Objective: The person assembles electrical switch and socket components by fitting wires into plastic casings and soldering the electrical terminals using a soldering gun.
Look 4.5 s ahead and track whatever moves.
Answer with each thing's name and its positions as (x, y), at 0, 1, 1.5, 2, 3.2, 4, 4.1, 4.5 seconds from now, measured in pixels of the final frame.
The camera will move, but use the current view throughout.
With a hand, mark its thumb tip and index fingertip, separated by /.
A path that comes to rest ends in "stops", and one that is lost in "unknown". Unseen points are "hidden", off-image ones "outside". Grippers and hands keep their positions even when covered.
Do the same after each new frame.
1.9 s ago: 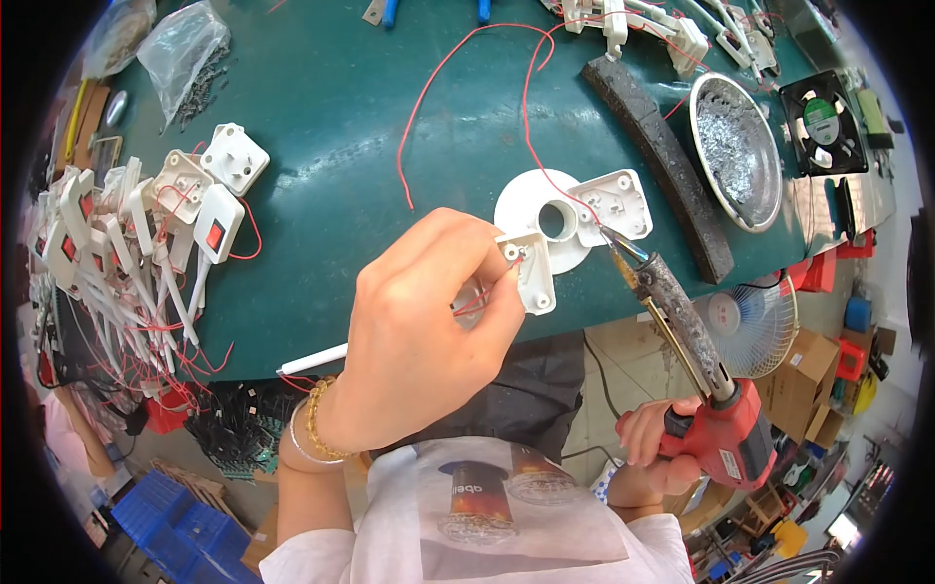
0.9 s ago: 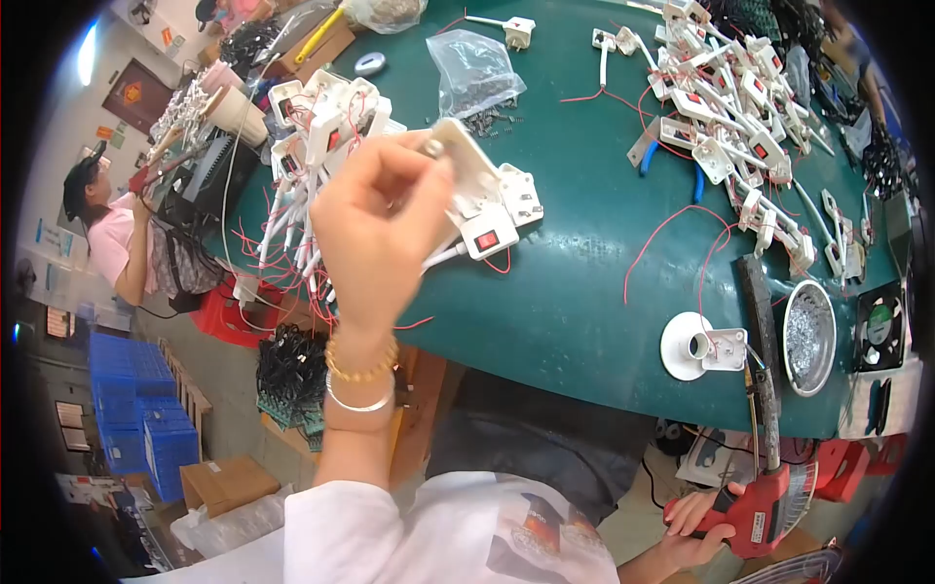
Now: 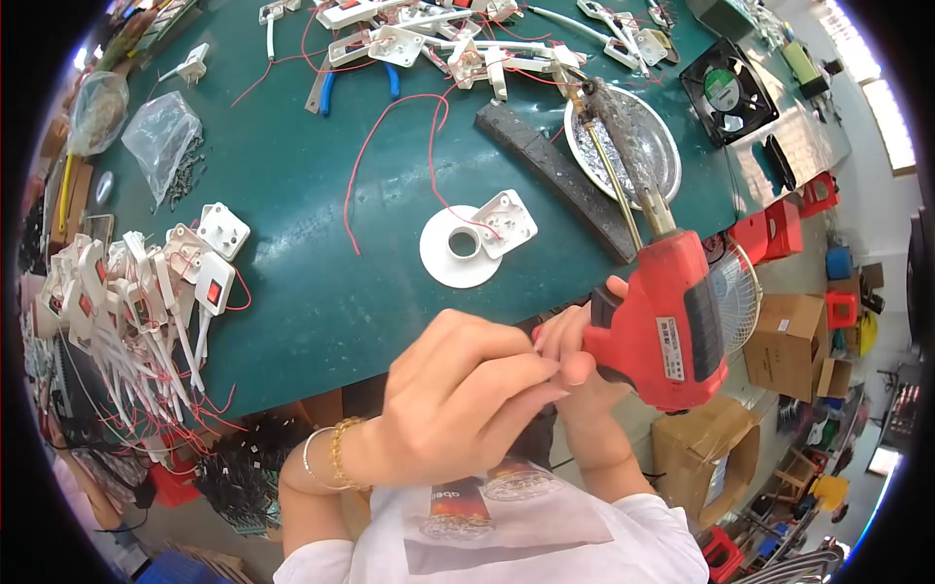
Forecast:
red soldering gun: (660, 292) (698, 305) (726, 316) (754, 348) (738, 335) (654, 320) (646, 317) (631, 305)
white plug plate with red wire: (504, 223) (504, 223) (463, 172) (645, 189) hidden hidden hidden hidden
white switch and plug assembly with stem: hidden hidden hidden hidden (498, 38) (379, 252) (379, 251) (408, 264)
left hand: (543, 383)/(542, 366) (417, 175)/(429, 160) (450, 151)/(452, 153) (698, 92)/(676, 109) (425, 56)/(419, 42) (347, 275)/(358, 248) (353, 273)/(363, 250) (376, 287)/(383, 272)
right hand: (549, 362)/(604, 271) (621, 339)/(652, 282) (657, 342)/(682, 289) (704, 363)/(717, 301) (682, 350)/(701, 306) (559, 356)/(599, 296) (548, 351)/(591, 291) (527, 335)/(573, 275)

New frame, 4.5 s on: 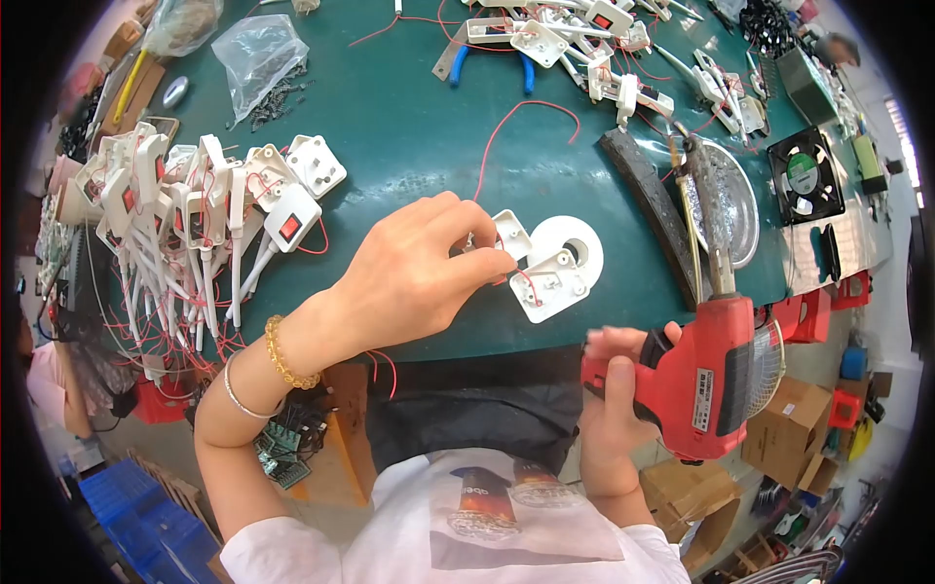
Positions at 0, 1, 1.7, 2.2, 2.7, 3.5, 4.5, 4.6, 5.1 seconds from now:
red soldering gun: (711, 350) (598, 308) (710, 344) (690, 328) (671, 304) (668, 301) (662, 311) (669, 316) (692, 360)
white switch and plug assembly with stem: (523, 260) (500, 315) (559, 352) (552, 341) (552, 334) (556, 337) (553, 337) (554, 335) (503, 292)
left hand: (481, 273)/(498, 261) (499, 268)/(493, 260) (520, 373)/(521, 364) (541, 349)/(540, 340) (547, 352)/(543, 343) (545, 348)/(548, 344) (547, 345)/(544, 338) (542, 344)/(542, 339) (502, 294)/(496, 291)
right hand: (617, 356)/(668, 311) (539, 343)/(572, 300) (583, 343)/(650, 305) (575, 349)/(634, 294) (571, 339)/(588, 289) (579, 334)/(591, 291) (570, 341)/(584, 298) (573, 344)/(591, 294) (620, 387)/(632, 322)

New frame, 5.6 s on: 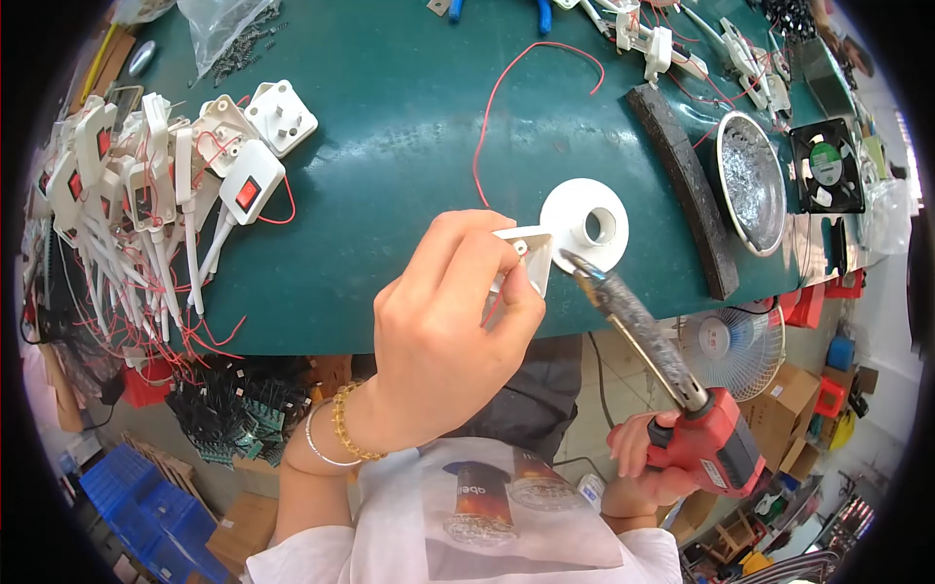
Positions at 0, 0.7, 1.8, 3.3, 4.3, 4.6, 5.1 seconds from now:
red soldering gun: (701, 423) (678, 414) (666, 416) (672, 427) stops
right hand: (697, 498)/(664, 402) (653, 478)/(648, 422) (630, 450)/(630, 428) (626, 484)/(635, 426) (618, 484)/(629, 425) (627, 481)/(630, 428) (644, 482)/(622, 451)

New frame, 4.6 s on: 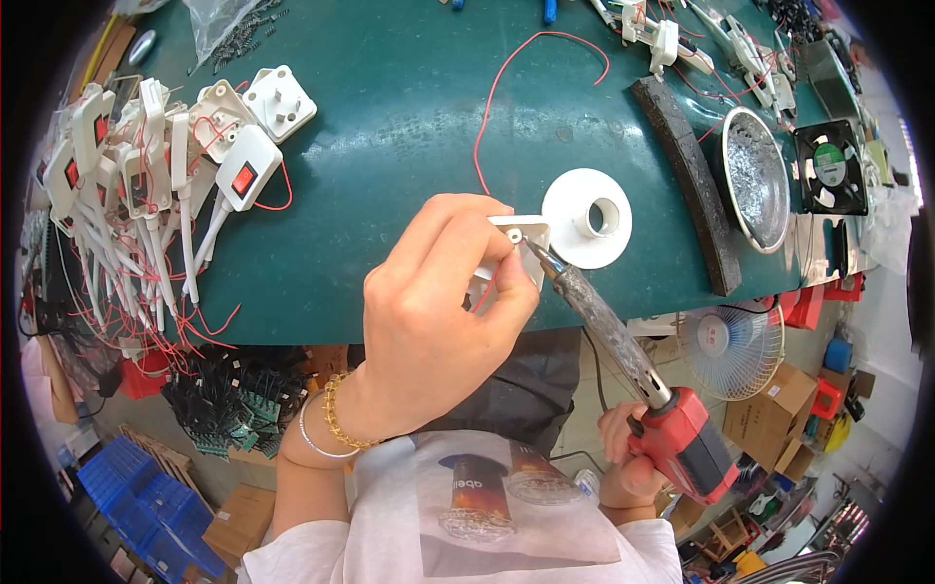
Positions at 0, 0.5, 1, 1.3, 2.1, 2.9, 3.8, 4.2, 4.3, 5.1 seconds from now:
red soldering gun: (673, 423) (678, 423) (672, 423) (679, 431) (709, 413) (717, 397) (711, 379) (717, 379) (727, 384) (764, 392)
white switch and plug assembly with stem: (513, 251) (512, 251) (511, 251) (512, 250) (501, 256) (480, 256) (95, 132) (105, 123) (113, 120) hidden
left hand: (497, 257)/(497, 255) (497, 257)/(496, 258) (497, 258)/(497, 256) (498, 259)/(499, 256) (497, 256)/(493, 253) (488, 240)/(484, 246) (97, 121)/(93, 127) (95, 121)/(89, 117) (98, 84)/(90, 84) outside
right hand: (627, 478)/(630, 424) (644, 479)/(621, 447) (622, 482)/(632, 420) (638, 483)/(626, 449) (676, 470)/(638, 426) (693, 467)/(669, 372) (698, 436)/(681, 366) (697, 438)/(681, 365) (703, 442)/(688, 367) (735, 441)/(729, 368)

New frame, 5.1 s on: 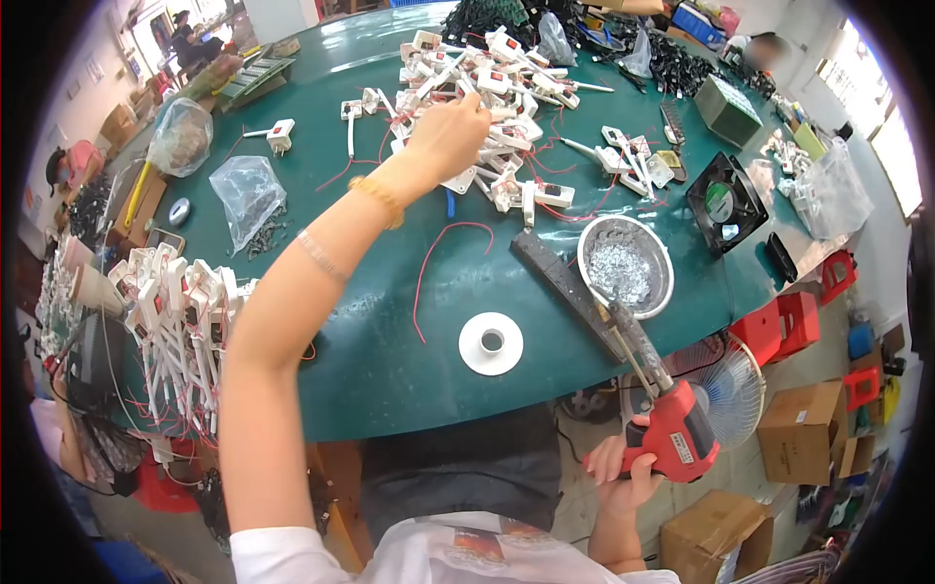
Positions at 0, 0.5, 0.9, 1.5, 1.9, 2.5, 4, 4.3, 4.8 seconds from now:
red soldering gun: (672, 416) (656, 406) (650, 406) (653, 408) (648, 409) (649, 408) (648, 411) (643, 410) (632, 409)
white switch and plug assembly with stem: (475, 105) (436, 340) (433, 368) stops
white switch and plug assembly with stem: hidden (419, 276) (410, 290) (415, 283) (416, 290) (413, 298) (404, 335) (403, 337) (374, 330)
white switch and plug assembly with stem: hidden (378, 247) (357, 290) stops
left hand: (474, 137)/(472, 131) (385, 354)/(385, 342) (408, 338)/(397, 298) (406, 314)/(395, 280) (382, 320)/(389, 309) (426, 331)/(409, 273) (376, 405)/(388, 386) (370, 416)/(378, 401) (296, 289)/(310, 290)
right hand: (652, 460)/(637, 410) (630, 448)/(618, 398) (625, 449)/(612, 400) (630, 449)/(615, 402) (625, 448)/(611, 404) (625, 448)/(612, 404) (623, 450)/(611, 405) (617, 451)/(605, 405) (597, 453)/(591, 401)

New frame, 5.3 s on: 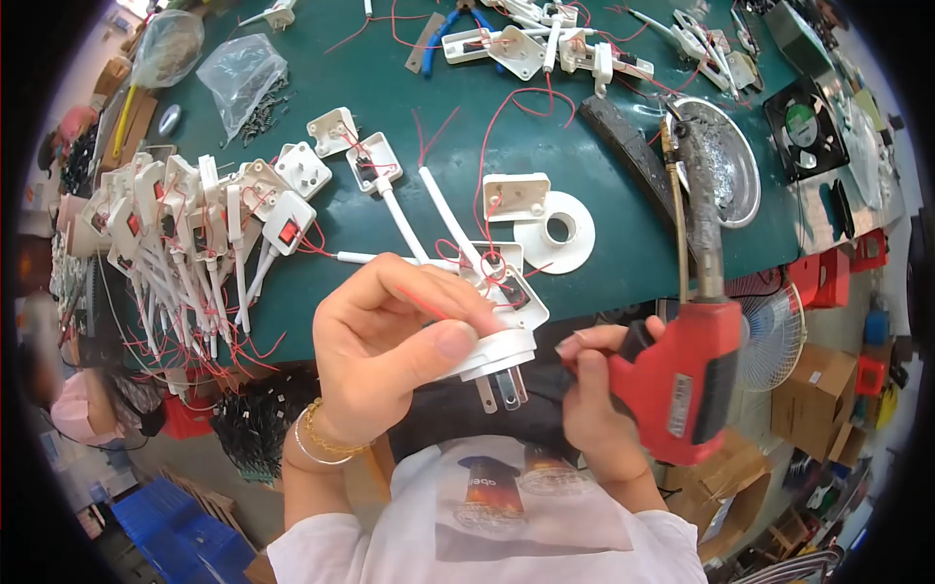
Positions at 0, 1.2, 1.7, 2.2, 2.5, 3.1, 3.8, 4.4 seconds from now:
red soldering gun: (690, 353) (709, 312) (706, 292) (706, 290) (713, 287) (712, 290) (715, 304) (714, 323)
white switch and plug assembly with stem: (505, 299) (591, 295) (595, 290) (595, 290) (598, 289) (596, 289) (591, 292) (577, 298)
left hand: (459, 333)/(445, 317) (561, 323)/(570, 311) (571, 302)/(573, 295) (571, 303)/(569, 296) (566, 307)/(565, 301) (576, 315)/(579, 302) (574, 313)/(570, 309) (565, 325)/(558, 322)
right hand: (587, 348)/(625, 305) (620, 309)/(633, 278) (618, 293)/(630, 265) (622, 294)/(637, 263) (627, 290)/(640, 264) (626, 290)/(635, 271) (617, 295)/(621, 280) (603, 305)/(614, 284)

